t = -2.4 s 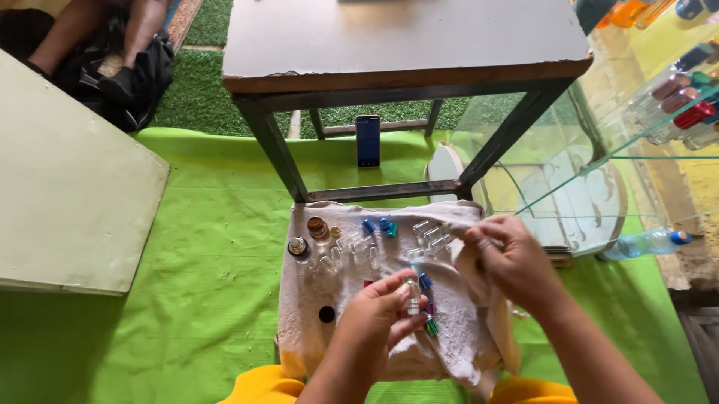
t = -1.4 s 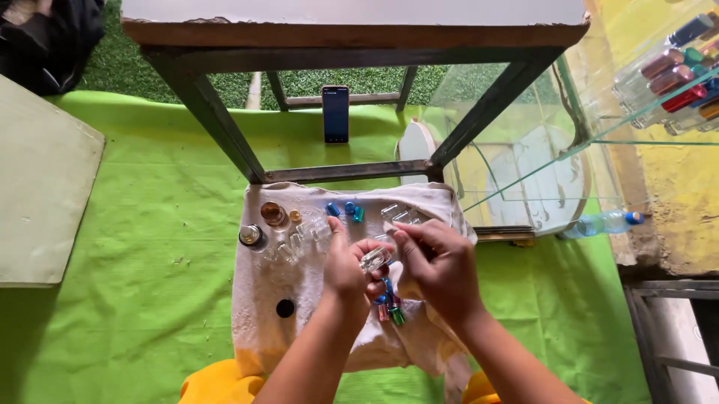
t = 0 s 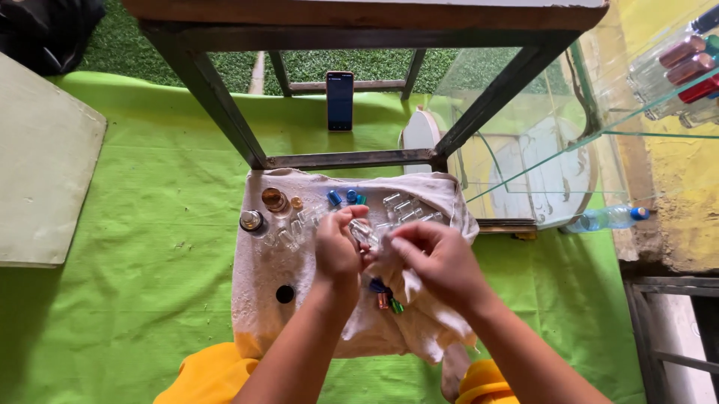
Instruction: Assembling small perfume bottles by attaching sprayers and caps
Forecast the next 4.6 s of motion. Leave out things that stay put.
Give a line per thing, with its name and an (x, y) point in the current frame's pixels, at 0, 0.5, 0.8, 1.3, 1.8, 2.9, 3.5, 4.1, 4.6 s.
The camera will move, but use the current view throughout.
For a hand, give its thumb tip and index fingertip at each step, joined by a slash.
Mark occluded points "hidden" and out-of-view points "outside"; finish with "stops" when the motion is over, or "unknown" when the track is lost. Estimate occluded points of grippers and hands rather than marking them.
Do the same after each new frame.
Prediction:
small clear glass perfume bottle: (363, 233) (395, 226) (407, 236) (426, 252) (418, 236) (417, 234) (411, 240) (412, 237) (397, 249)
left hand: (346, 213)/(363, 210) (397, 229)/(396, 221) (416, 241)/(410, 224) (410, 227)/(419, 257) (424, 246)/(402, 246) (411, 220)/(416, 253) (408, 252)/(410, 234) (420, 250)/(412, 237) (411, 258)/(402, 248)
right hand: (393, 244)/(387, 238) (399, 231)/(399, 208) (417, 217)/(413, 234) (435, 242)/(462, 267) (429, 224)/(432, 261) (429, 213)/(434, 243) (424, 215)/(424, 239) (432, 209)/(438, 250) (395, 227)/(414, 233)

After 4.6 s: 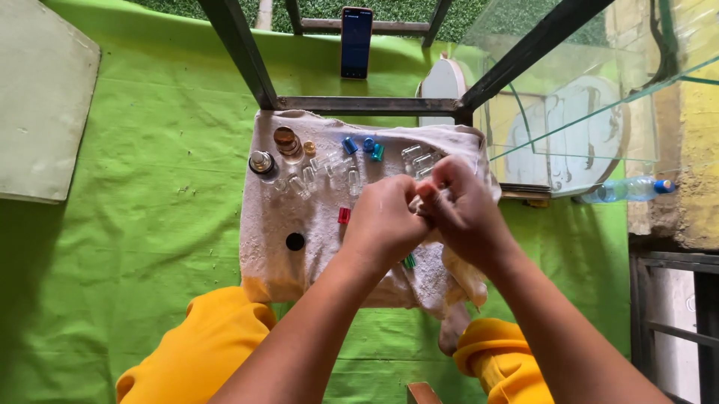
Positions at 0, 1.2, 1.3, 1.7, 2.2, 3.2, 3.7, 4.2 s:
small gold bottle cap: (309, 148) (309, 148) (309, 148) (309, 148) (309, 148) (313, 147) (383, 194) (380, 188)
left hand: (432, 216)/(423, 205) (373, 239)/(375, 241) (375, 239)/(373, 242) (371, 240)/(366, 247) (305, 210)/(311, 225) (366, 249)/(362, 250) (360, 217)/(354, 214) (390, 197)/(392, 183)
right hand: (420, 181)/(437, 191) (442, 239)/(432, 233) (432, 242)/(428, 237) (418, 218)/(406, 210) (401, 224)/(397, 210) (318, 150)/(311, 133) (389, 189)/(385, 182) (406, 175)/(400, 183)

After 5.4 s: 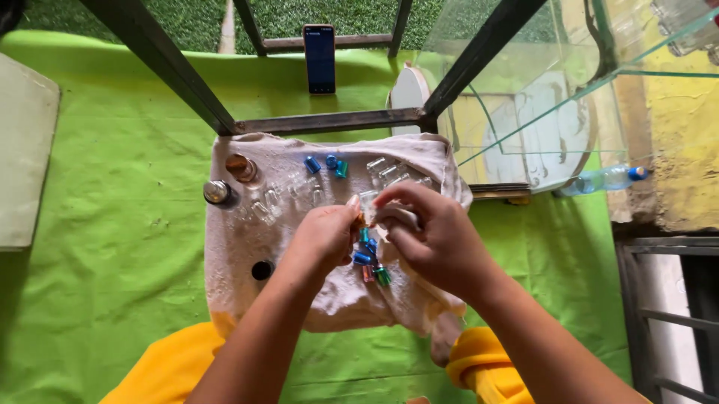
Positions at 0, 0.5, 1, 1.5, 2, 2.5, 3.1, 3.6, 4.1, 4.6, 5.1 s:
small gold bottle cap: (359, 218) (365, 212) (371, 206) (364, 201) (359, 199) (372, 184) (355, 207) (357, 211) (358, 215) (365, 213) (387, 206)
left hand: (357, 200)/(358, 229) (362, 196)/(368, 230) (370, 195)/(374, 198) (362, 181)/(365, 220) (353, 179)/(358, 230) (366, 181)/(369, 181) (350, 171)/(367, 236) (394, 215)/(387, 226) (374, 226)/(372, 230) (376, 220)/(369, 217) (354, 193)/(354, 180)
right hand: (387, 224)/(373, 207) (381, 225)/(373, 212) (379, 218)/(372, 205) (361, 215)/(364, 202) (360, 209)/(368, 200) (372, 196)/(371, 191) (368, 209)/(362, 211) (387, 240)/(387, 227) (435, 267)/(426, 256) (371, 223)/(370, 211) (394, 218)/(387, 197)

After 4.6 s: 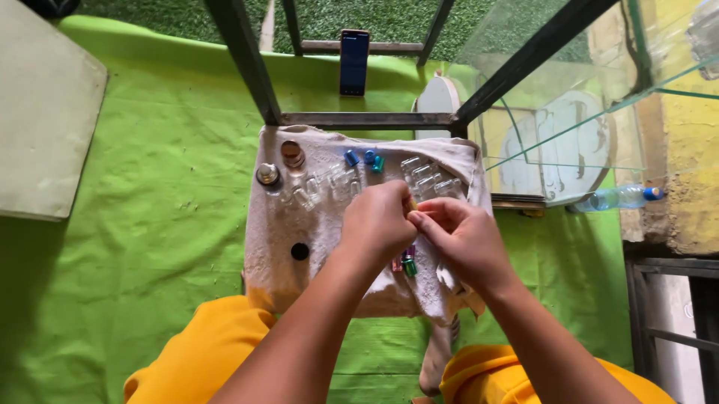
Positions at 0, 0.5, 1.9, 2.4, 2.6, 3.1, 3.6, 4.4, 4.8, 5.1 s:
small clear glass perfume bottle: hidden (399, 197) (406, 194) (397, 183) (398, 185) (403, 188) (409, 187) (413, 189) (395, 186) (394, 189)
small gold bottle cap: (411, 208) (434, 203) (429, 201) (419, 189) (419, 192) (426, 198) (429, 194) (434, 194) (410, 172) (398, 169)
left hand: (416, 217)/(407, 214) (395, 191)/(393, 179) (424, 188)/(410, 183) (413, 181)/(398, 174) (415, 183)/(399, 175) (421, 186)/(406, 179) (427, 186)/(413, 177) (429, 171)/(427, 181) (399, 177)/(394, 165) (390, 180)/(389, 162)
right hand: (410, 219)/(409, 208) (435, 215)/(430, 195) (432, 185)/(427, 224) (425, 191)/(425, 190) (431, 187)/(428, 196) (427, 197)/(424, 197) (434, 177)/(418, 207) (437, 173)/(439, 212) (437, 207)/(443, 204) (432, 251)/(434, 240)

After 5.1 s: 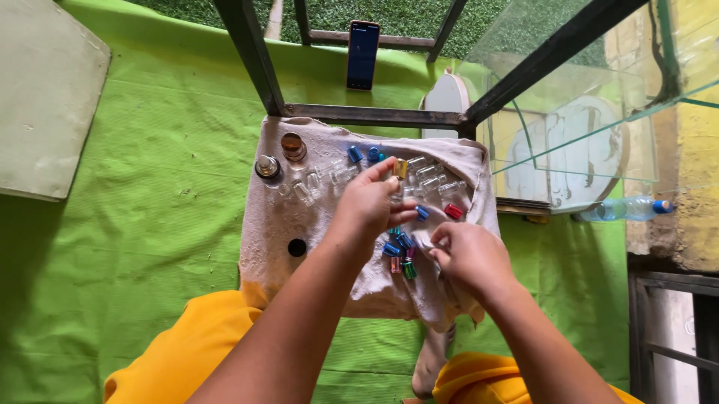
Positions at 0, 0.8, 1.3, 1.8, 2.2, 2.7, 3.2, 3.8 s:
small clear glass perfume bottle: (397, 190) (421, 214) (422, 222) (421, 234) (420, 217) (424, 210) (429, 203) (429, 212)
small gold bottle cap: (401, 169) (424, 194) (431, 212) (438, 231) (441, 225) (446, 219) (447, 213) (443, 223)
left hand: (392, 180)/(392, 161) (424, 205)/(424, 186) (425, 225)/(433, 196) (432, 245)/(433, 228) (426, 229)/(419, 180) (440, 218)/(450, 175) (429, 209)/(428, 192) (430, 218)/(429, 209)
right hand: (432, 255)/(435, 244) (449, 227)/(436, 219) (441, 222)/(427, 215) (442, 216)/(436, 214) (433, 215)/(428, 214) (451, 203)/(444, 236) (433, 220)/(434, 230) (427, 234)/(441, 235)

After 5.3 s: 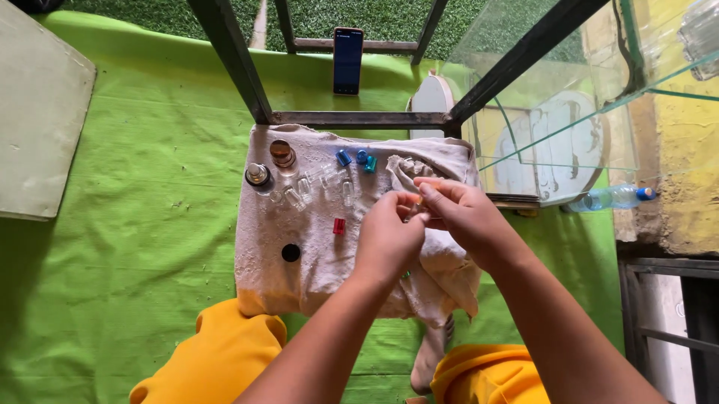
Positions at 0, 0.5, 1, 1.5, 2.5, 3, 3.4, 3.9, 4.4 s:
small clear glass perfume bottle: (413, 210) (404, 206) (409, 200) (413, 190) hidden hidden hidden hidden hidden
small gold bottle cap: hidden (417, 201) (420, 194) (431, 178) hidden hidden hidden hidden hidden
left hand: (428, 217)/(420, 204) (408, 215)/(407, 201) (400, 219)/(409, 224) (412, 206)/(415, 216) (419, 211)/(413, 187) (424, 218)/(418, 199) (427, 222)/(421, 203) (425, 228)/(418, 204) (424, 229)/(417, 203)
right hand: (417, 186)/(414, 183) (417, 186)/(417, 213) (414, 169)/(413, 197) (415, 184)/(414, 185) outside unknown

